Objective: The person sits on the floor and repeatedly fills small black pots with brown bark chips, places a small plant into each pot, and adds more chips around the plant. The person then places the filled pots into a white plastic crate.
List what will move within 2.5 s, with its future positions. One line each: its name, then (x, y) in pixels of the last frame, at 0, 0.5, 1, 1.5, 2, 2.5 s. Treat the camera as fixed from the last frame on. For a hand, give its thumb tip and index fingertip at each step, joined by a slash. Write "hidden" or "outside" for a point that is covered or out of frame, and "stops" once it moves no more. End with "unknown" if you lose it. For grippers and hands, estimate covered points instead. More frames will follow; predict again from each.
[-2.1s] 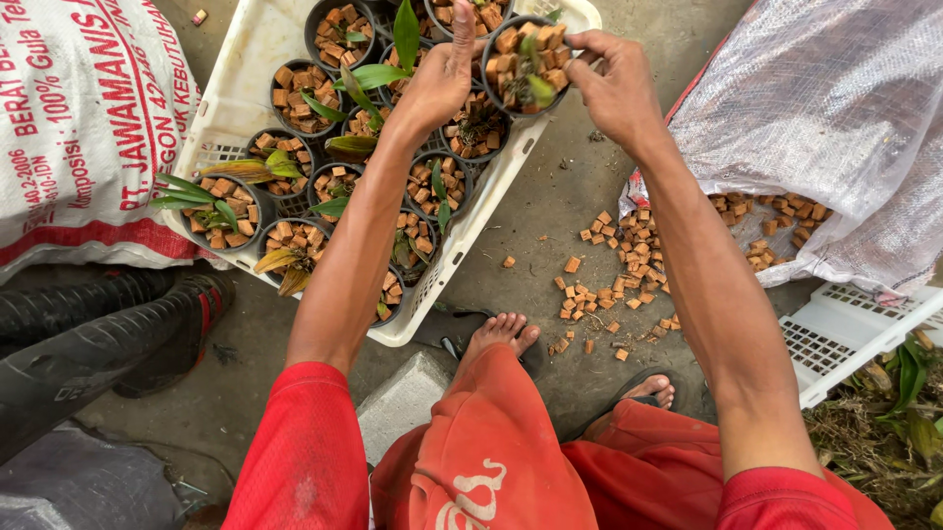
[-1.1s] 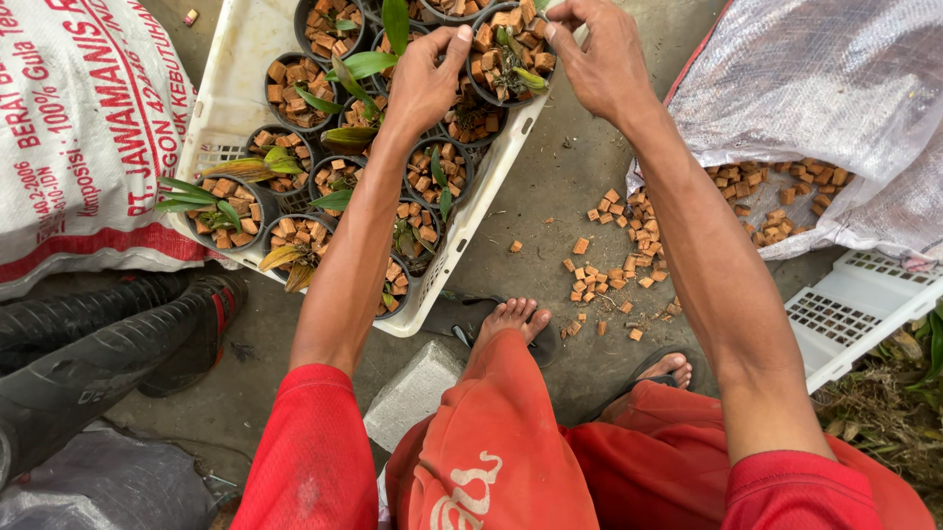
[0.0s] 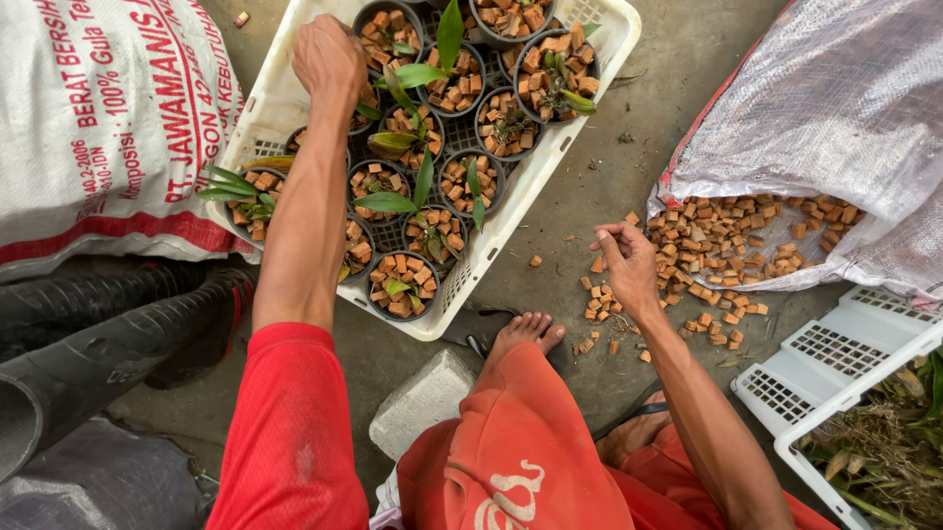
black pot with plant and bark chips: (387, 35) (377, 36) (375, 35) (389, 32) (530, 147) hidden
left hand: (343, 33)/(333, 37) (340, 37)/(332, 38) (337, 20)/(327, 33) (352, 19)/(339, 15) (760, 249)/(763, 219) outside
right hand: (601, 232)/(595, 232) (581, 238)/(577, 239) (571, 239)/(566, 240) (582, 244)/(581, 244) (873, 331)/(890, 329) outside

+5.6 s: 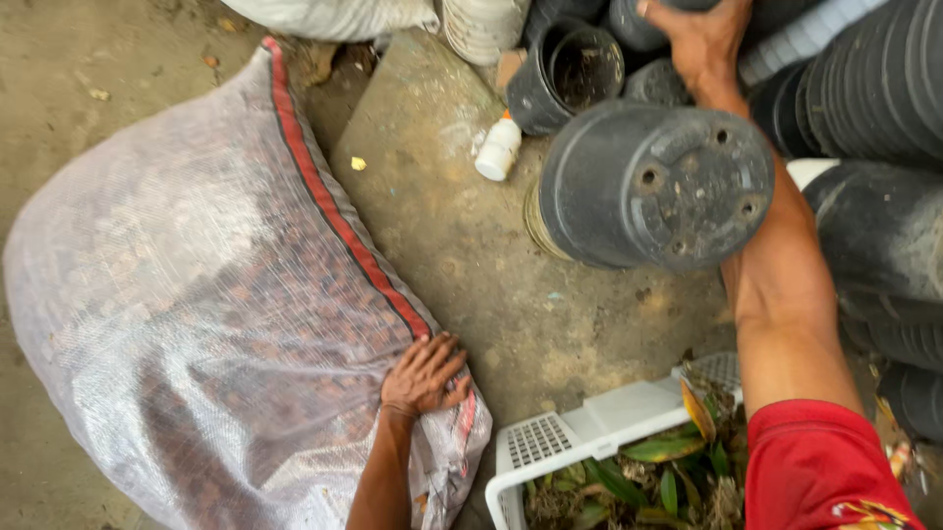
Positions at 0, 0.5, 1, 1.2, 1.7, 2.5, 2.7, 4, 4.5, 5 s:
stack of small black pots: hidden hidden (620, 356) (466, 491) outside outside outside stops
left hand: (465, 376)/(460, 352) (453, 386)/(448, 359) (429, 510)/(453, 469) outside outside outside outside outside outside outside

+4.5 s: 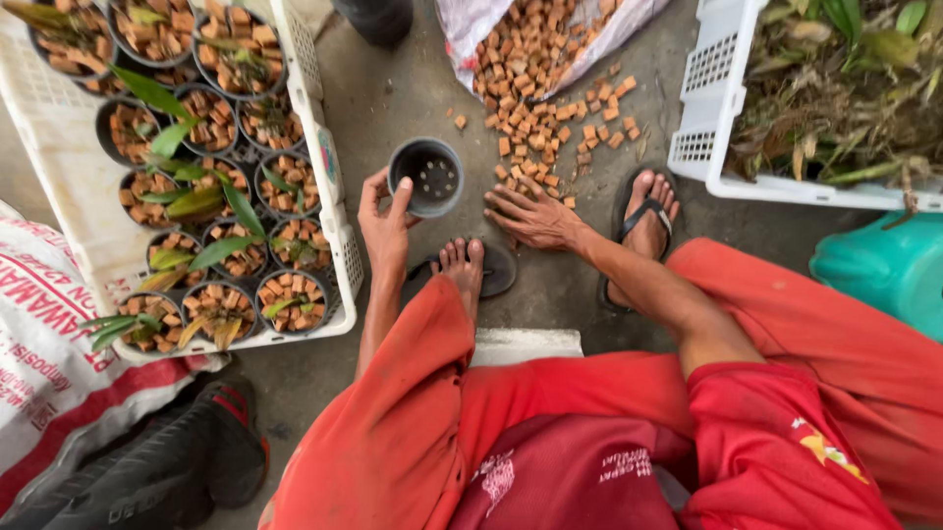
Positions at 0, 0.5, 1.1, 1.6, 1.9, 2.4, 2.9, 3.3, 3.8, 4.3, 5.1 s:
small black plastic pot: (426, 177) (446, 183) (464, 186) (488, 156) (497, 146) (509, 139) (513, 133) (501, 141) (494, 130) stops
handful of brown bark chips: hidden hidden hidden hidden (575, 113) (560, 113) (538, 118) (501, 144) (494, 132) stops
left hand: (408, 176)/(399, 164) (433, 183)/(423, 173) (448, 190)/(439, 180) (472, 149)/(461, 138) (484, 144)/(472, 134) (489, 148)/(477, 136) (493, 143)/(481, 133) (484, 148)/(474, 138) (414, 95)/(420, 75) (451, 100)/(441, 90) (472, 166)/(456, 156)
right hand: (515, 218)/(494, 198) (503, 143)/(493, 118) (542, 233)/(525, 221) (521, 133)/(529, 98) (533, 128)/(568, 82) (534, 137)/(539, 112) (541, 91)/(540, 90) (498, 122)/(496, 123) (593, 96)/(600, 86) (567, 140)/(567, 135) (518, 94)/(528, 77)

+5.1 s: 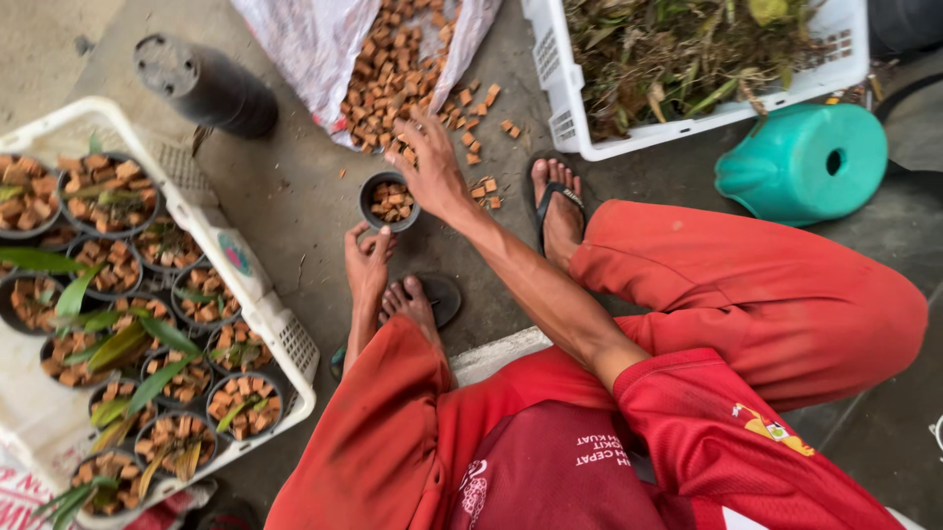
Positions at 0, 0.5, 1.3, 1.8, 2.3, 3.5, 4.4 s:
left hand: (385, 229)/(369, 225) (392, 209)/(362, 197) (490, 164)/(463, 135) (494, 164)/(472, 141) (490, 166)/(472, 146) (474, 171)/(461, 156) (484, 180)/(471, 164)
right hand: (392, 157)/(396, 140) (482, 102)/(460, 83) (636, 105)/(634, 64) unknown

